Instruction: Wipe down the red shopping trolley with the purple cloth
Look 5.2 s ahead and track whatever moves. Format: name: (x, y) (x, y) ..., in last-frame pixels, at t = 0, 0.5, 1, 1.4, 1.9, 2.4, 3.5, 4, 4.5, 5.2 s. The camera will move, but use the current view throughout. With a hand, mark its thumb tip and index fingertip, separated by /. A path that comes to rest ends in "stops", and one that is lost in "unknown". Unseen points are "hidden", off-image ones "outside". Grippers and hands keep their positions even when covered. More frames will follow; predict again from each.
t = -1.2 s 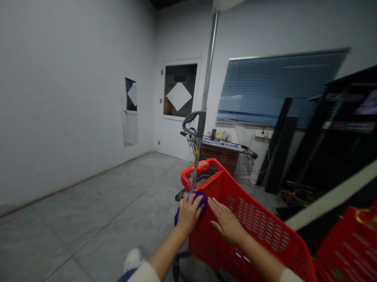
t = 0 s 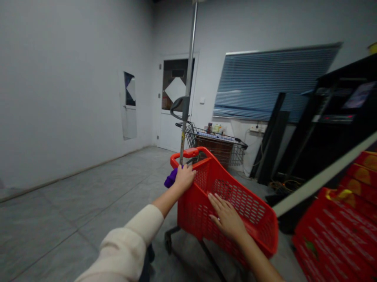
purple cloth: (172, 179) (174, 183) (185, 193) (174, 181) (184, 192) (183, 190) (185, 194) (196, 207) (189, 199) (183, 195)
left hand: (194, 173)/(194, 174) (199, 179)/(197, 179) (207, 188)/(205, 188) (195, 173)/(193, 174) (208, 186)/(204, 186) (205, 184)/(203, 185) (209, 188)/(206, 188) (221, 201)/(217, 200) (212, 191)/(209, 192) (207, 186)/(204, 187)
right hand: (212, 214)/(208, 195) (212, 214)/(211, 197) (212, 212)/(211, 196) (211, 210)/(210, 195) (214, 210)/(213, 196) (213, 210)/(212, 196) (227, 218)/(223, 205) (228, 218)/(223, 205) (226, 217)/(221, 204) (225, 217)/(221, 203)

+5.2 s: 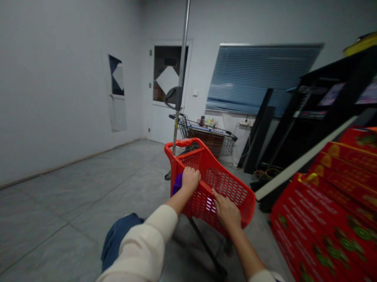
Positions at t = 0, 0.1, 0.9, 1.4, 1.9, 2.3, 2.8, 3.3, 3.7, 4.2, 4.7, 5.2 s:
red shopping trolley: (208, 187) (208, 188) (207, 186) (203, 183) (202, 183) (203, 183) (204, 184) (204, 184) (204, 185) (203, 184) (203, 183) (199, 182)
purple cloth: (178, 183) (183, 189) (184, 189) (177, 182) (179, 185) (184, 192) (180, 186) (183, 191) (187, 198) (187, 199) (180, 190) (178, 191)
left hand: (200, 175)/(197, 175) (206, 180)/(202, 181) (206, 183)/(203, 183) (200, 177)/(197, 179) (203, 182)/(198, 183) (208, 187)/(204, 187) (204, 181)/(200, 181) (208, 185)/(204, 185) (213, 193)/(209, 192) (213, 192)/(209, 192) (206, 185)/(202, 185) (203, 187)/(200, 187)
right hand: (216, 201)/(213, 189) (217, 201)/(213, 190) (210, 199)/(209, 189) (214, 207)/(212, 197) (211, 205)/(208, 195) (216, 205)/(212, 197) (221, 207)/(216, 196) (219, 214)/(218, 199) (214, 217)/(217, 201) (214, 217)/(218, 201) (218, 220)/(222, 204) (215, 214)/(216, 199)

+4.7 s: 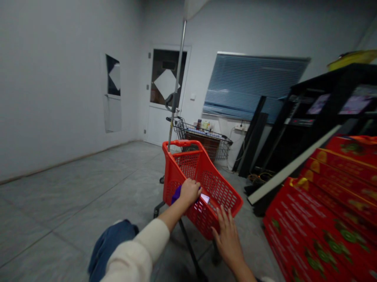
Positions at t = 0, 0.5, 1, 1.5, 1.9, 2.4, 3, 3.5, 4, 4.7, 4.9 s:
red shopping trolley: (200, 187) (196, 186) (194, 183) (194, 183) (194, 183) (193, 183) (192, 184) (193, 183) (194, 181) stops
purple cloth: (177, 194) (174, 196) (170, 200) (171, 202) (168, 195) (168, 196) (168, 207) (157, 198) (167, 208) (165, 204) (159, 203)
left hand: (203, 189)/(199, 189) (200, 192)/(196, 192) (198, 197)/(194, 197) (199, 203)/(195, 201) (195, 193)/(192, 193) (194, 192)/(191, 192) (194, 203)/(192, 202) (182, 194)/(181, 194) (189, 196)/(187, 196) (188, 195)/(185, 196) (183, 192)/(180, 193)
right hand: (215, 225)/(219, 209) (211, 219)/(213, 203) (202, 218)/(205, 202) (200, 218)/(203, 202) (199, 217)/(203, 202) (197, 217)/(202, 202) (207, 210)/(208, 199) (198, 209)/(200, 199) (197, 210)/(202, 199) (197, 209)/(200, 197) (194, 210)/(196, 198)

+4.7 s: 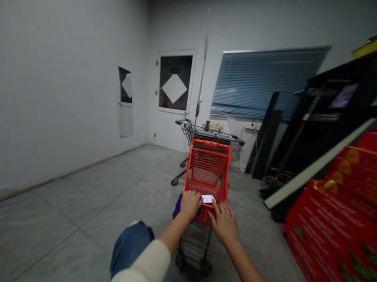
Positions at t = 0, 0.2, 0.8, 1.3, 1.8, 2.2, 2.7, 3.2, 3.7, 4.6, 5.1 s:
purple cloth: (178, 206) (172, 205) (174, 205) (174, 203) (183, 208) (177, 205) (176, 204) (175, 204) (173, 201) (183, 208) (174, 201)
left hand: (201, 198)/(198, 198) (195, 195)/(193, 195) (197, 193)/(194, 194) (198, 194)/(195, 194) (207, 198)/(203, 198) (200, 195)/(199, 193) (200, 195)/(197, 195) (199, 195)/(196, 195) (195, 191)/(193, 192) (206, 199)/(204, 198) (194, 192)/(192, 193)

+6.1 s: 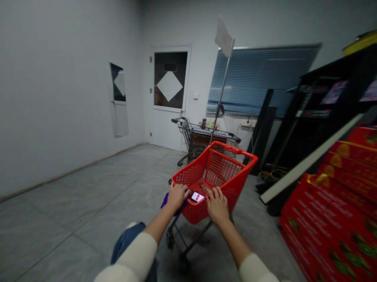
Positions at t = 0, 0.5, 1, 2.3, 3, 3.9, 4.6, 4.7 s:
red shopping trolley: (212, 183) (216, 184) (220, 187) (229, 193) (231, 196) stops
purple cloth: (167, 201) (168, 201) (171, 203) (182, 199) (186, 199) (179, 197) stops
left hand: (190, 190)/(188, 192) (189, 189)/(188, 192) (193, 193)/(192, 195) (204, 188)/(200, 189) (210, 190)/(206, 189) (201, 187)/(198, 188) (200, 190)/(199, 189) (198, 189)/(196, 188)
right hand: (208, 197)/(207, 189) (204, 200)/(205, 190) (212, 195)/(212, 187) (213, 196)/(211, 187) (220, 194)/(217, 187) stops

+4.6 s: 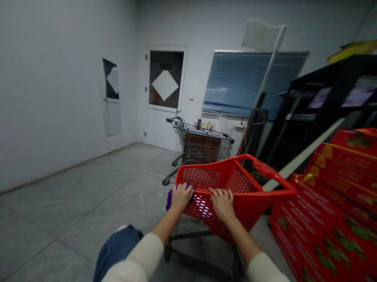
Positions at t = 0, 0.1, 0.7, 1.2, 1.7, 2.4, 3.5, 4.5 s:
red shopping trolley: (225, 196) (225, 196) (224, 197) (223, 197) (219, 197) (213, 195) stops
purple cloth: (171, 200) (170, 200) (176, 199) (179, 197) (184, 195) (180, 193) (192, 195) (203, 200)
left hand: (193, 190)/(192, 189) (191, 189)/(190, 189) (199, 190)/(195, 189) (202, 188)/(199, 188) (202, 186)/(199, 186) (198, 184)/(195, 184) (208, 183)/(204, 184) (218, 187)/(214, 188)
right hand: (213, 195)/(210, 189) (212, 195)/(209, 188) (222, 195)/(221, 186) (227, 195)/(226, 189) (217, 193)/(215, 186) (210, 191)/(209, 183) (223, 190)/(222, 183) (229, 192)/(226, 187)

